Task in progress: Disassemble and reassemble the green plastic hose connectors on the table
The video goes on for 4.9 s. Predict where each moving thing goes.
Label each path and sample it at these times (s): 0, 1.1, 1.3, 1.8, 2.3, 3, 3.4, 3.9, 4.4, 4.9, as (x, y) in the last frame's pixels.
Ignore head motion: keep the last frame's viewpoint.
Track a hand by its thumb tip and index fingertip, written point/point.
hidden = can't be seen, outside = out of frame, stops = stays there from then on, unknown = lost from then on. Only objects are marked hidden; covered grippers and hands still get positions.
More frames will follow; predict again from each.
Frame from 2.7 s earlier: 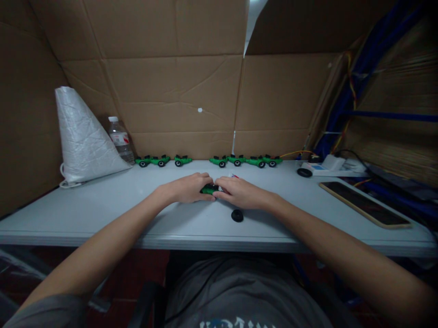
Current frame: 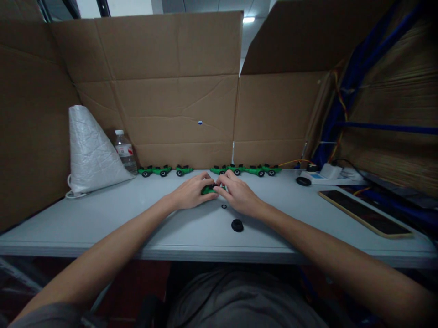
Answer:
green toy car: (209, 190) (210, 180) (212, 184) (211, 184) (211, 183) (212, 199) (213, 199) (217, 202) stops
small purple-handled screwdriver: hidden hidden hidden hidden hidden (230, 187) (229, 172) (226, 172) stops
left hand: (218, 196)/(218, 188) (218, 182)/(219, 181) (214, 176)/(218, 181) (214, 176)/(217, 181) (216, 180)/(216, 181) (220, 195)/(214, 197) (220, 195)/(216, 197) (223, 203)/(221, 198) (223, 199)/(222, 199) (222, 200)/(220, 201)
right hand: (216, 188)/(217, 189) (220, 178)/(220, 180) (220, 177)/(220, 179) (220, 175)/(221, 181) (226, 176)/(225, 179) (231, 188)/(235, 189) (228, 170)/(230, 174) (227, 169)/(226, 170) (226, 170)/(224, 171) (223, 170)/(226, 172)

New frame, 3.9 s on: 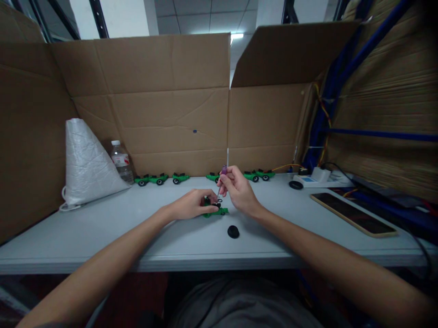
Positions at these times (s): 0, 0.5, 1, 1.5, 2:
right hand: (222, 176)/(221, 177) (220, 178)/(220, 178) (218, 177)/(221, 179) (217, 176)/(215, 178) (217, 175)/(212, 176)

